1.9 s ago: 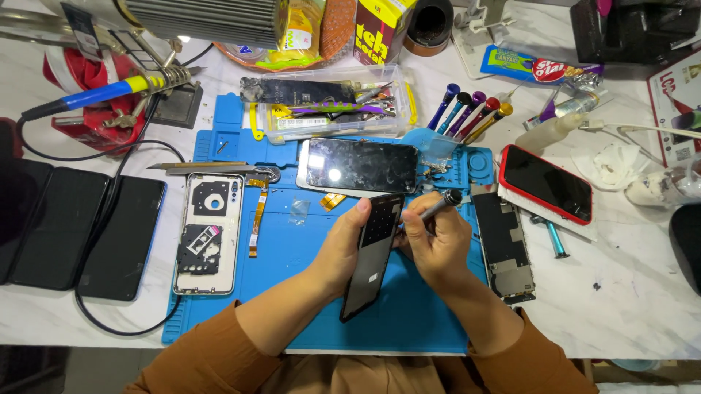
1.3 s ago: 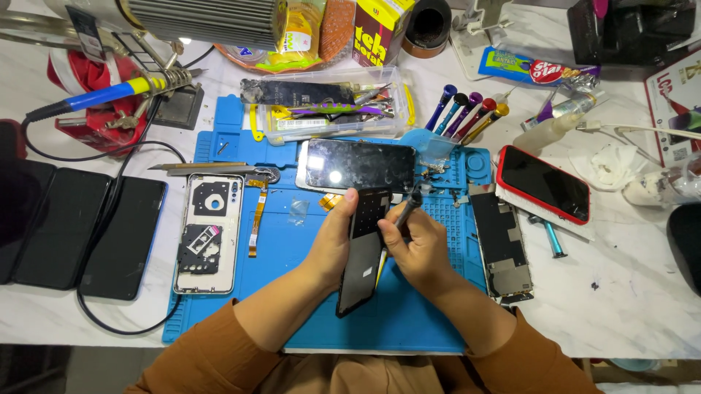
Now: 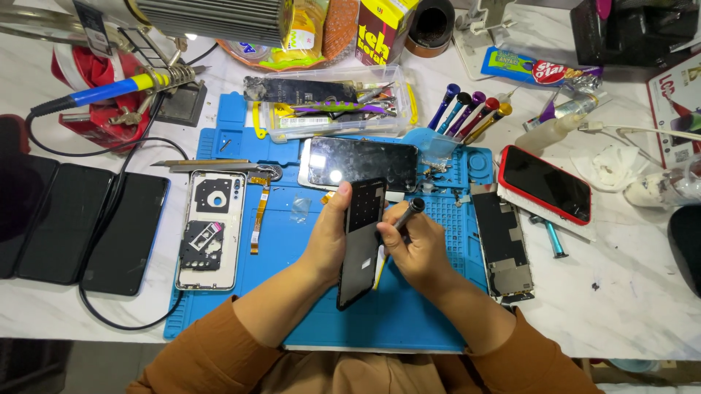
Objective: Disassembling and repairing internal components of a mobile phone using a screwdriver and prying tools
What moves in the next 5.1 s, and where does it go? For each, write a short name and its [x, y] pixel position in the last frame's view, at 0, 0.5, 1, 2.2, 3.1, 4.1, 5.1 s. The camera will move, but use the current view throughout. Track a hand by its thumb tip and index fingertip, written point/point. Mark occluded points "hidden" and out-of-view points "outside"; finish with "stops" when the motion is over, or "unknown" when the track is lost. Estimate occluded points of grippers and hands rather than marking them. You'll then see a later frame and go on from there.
black and gray phone frame: [360, 244] [356, 234] [350, 225] [355, 236] [353, 232] [367, 248] [368, 251]
silver precision screwdriver: [406, 216] [391, 215] [377, 226] [434, 224] [409, 239] [404, 254] [421, 251]
left hand: [351, 188]/[386, 202] [338, 181]/[382, 185] [323, 167]/[373, 181] [319, 169]/[381, 168] [319, 177]/[385, 171] [342, 183]/[393, 201] [346, 182]/[394, 202]
right hand: [381, 222]/[387, 231] [370, 227]/[375, 236] [361, 239]/[370, 242] [406, 209]/[414, 202] [382, 215]/[391, 206] [394, 230]/[385, 226] [396, 225]/[399, 215]

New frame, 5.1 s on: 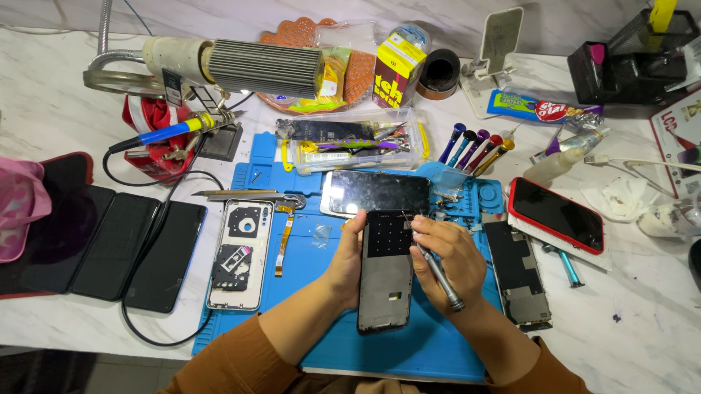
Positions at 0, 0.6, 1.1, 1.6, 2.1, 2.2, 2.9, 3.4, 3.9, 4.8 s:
black and gray phone frame: [386, 271] [389, 274] [385, 270] [386, 270] [381, 263] [378, 261] [369, 253] [365, 248] stops
silver precision screwdriver: [435, 270] [459, 257] [451, 269] [448, 268] [435, 270] [436, 270] [430, 273] [432, 275] [426, 279] [423, 279]
left hand: [366, 208]/[410, 227] [362, 214]/[416, 232] [362, 214]/[415, 231] [361, 215]/[414, 230] [354, 212]/[410, 219] [347, 211]/[404, 215] [334, 203]/[387, 195] [325, 204]/[377, 191] stops
right hand: [411, 247]/[414, 238] [436, 229]/[437, 227] [427, 243]/[427, 238] [426, 243]/[426, 238] [412, 245]/[410, 230] [413, 247]/[410, 232] [405, 250]/[403, 241] [406, 252]/[403, 245] [399, 257]/[396, 252] [398, 257]/[394, 251]

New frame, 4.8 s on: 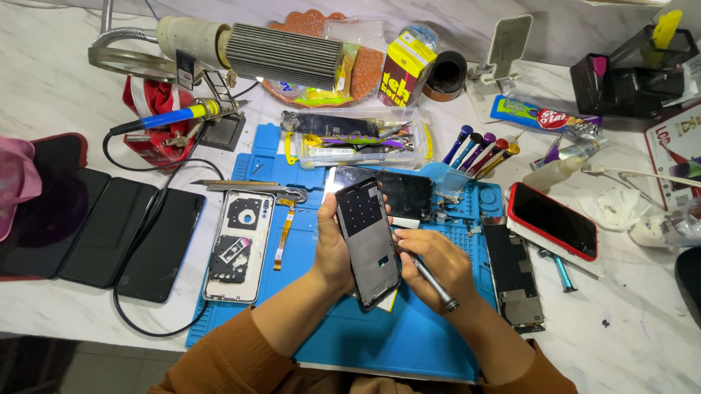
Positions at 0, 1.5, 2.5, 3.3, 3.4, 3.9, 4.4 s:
black and gray phone frame: [368, 243] [388, 263] stops
silver precision screwdriver: [427, 276] [478, 233] [481, 238] [476, 248] stops
left hand: [331, 194]/[381, 190] [373, 203]/[415, 219] [381, 211]/[419, 229] [382, 211]/[416, 222] [382, 212]/[417, 222] [383, 214]/[412, 220] [383, 218]/[412, 217]
right hand: [403, 253]/[399, 247] [445, 220]/[436, 219] [442, 221]/[436, 222] [438, 231]/[434, 226] [437, 231]/[434, 226] [439, 226]/[436, 226] [440, 226]/[437, 227]

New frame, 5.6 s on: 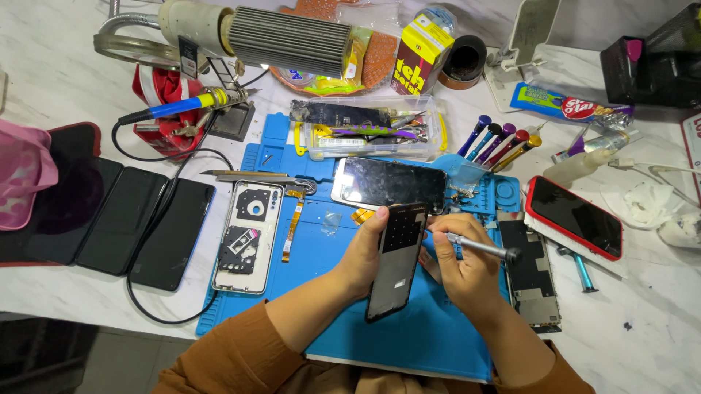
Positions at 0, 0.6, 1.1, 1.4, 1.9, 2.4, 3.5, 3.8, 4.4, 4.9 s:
black and gray phone frame: [395, 263] [397, 271] stops
silver precision screwdriver: [475, 245] [457, 285] [448, 287] [439, 274] [438, 273] [440, 275] [438, 281] [435, 281] [445, 284] [446, 282]
left hand: [387, 216]/[421, 214] [382, 194]/[428, 231] [394, 201]/[426, 242] [393, 204]/[427, 238] [393, 208]/[427, 237] [395, 207]/[426, 240] [399, 213]/[425, 250] [405, 216]/[425, 255] [400, 205]/[434, 245] [398, 208]/[433, 244]
right hand: [438, 231]/[434, 234] [432, 255]/[436, 248] [422, 259]/[433, 262] [418, 248]/[422, 243] [419, 244]/[418, 237] [420, 244]/[417, 239] [418, 250]/[417, 245] [412, 252]/[411, 245] [423, 253]/[422, 245] [424, 251]/[422, 244]

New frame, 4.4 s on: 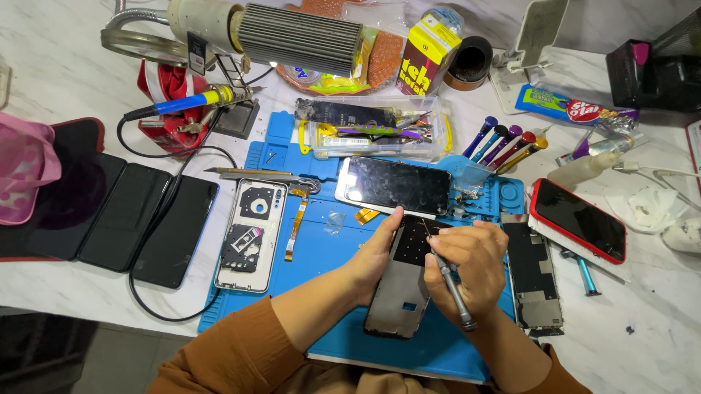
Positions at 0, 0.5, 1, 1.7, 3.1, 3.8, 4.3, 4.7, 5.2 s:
black and gray phone frame: [405, 278] [406, 277] [406, 278] [406, 280] [401, 281] [401, 264] [396, 256] [410, 259] [415, 267]
silver precision screwdriver: [451, 287] [452, 285] [450, 286] [458, 285] [437, 295] [451, 277] [492, 264] [462, 266] [445, 284]
left hand: [406, 206]/[440, 247] [404, 210]/[438, 246] [404, 210]/[434, 249] [403, 214]/[434, 251] [405, 212]/[416, 253] [386, 199]/[431, 225] [370, 194]/[424, 203] [380, 199]/[430, 208] [386, 209]/[443, 216]
right hand: [429, 256]/[428, 247] [430, 253]/[428, 246] [427, 252]/[428, 248] [431, 252]/[429, 245] [410, 269]/[409, 264] [428, 246]/[428, 238] [465, 262]/[445, 246] [441, 254]/[445, 249] [431, 276]/[425, 271]

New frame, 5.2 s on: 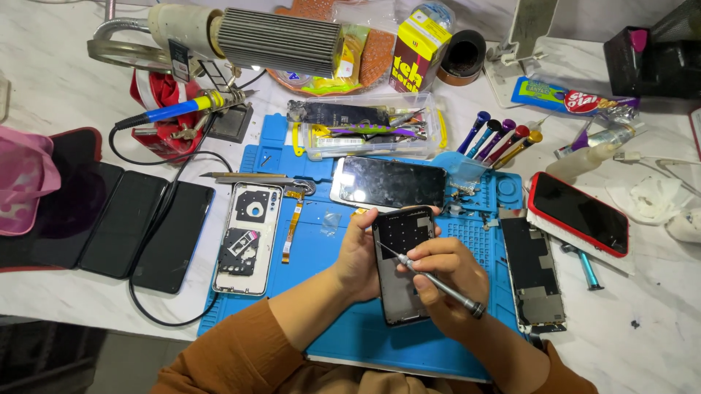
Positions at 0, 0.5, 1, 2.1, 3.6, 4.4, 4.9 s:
black and gray phone frame: [407, 266] [408, 267] [408, 267] [408, 268] [405, 279] stops
silver precision screwdriver: [436, 282] [436, 281] [436, 282] [441, 276] [410, 317] stops
left hand: [376, 209]/[434, 214] [376, 211]/[435, 215] [376, 213]/[435, 217] [380, 217]/[437, 218] [374, 213]/[443, 234] stops
right hand: [422, 275]/[416, 270] [418, 273]/[415, 266] [418, 272]/[412, 267] [421, 268]/[416, 263] [390, 307]/[389, 297] [390, 296]/[388, 283] [397, 302]/[391, 291]

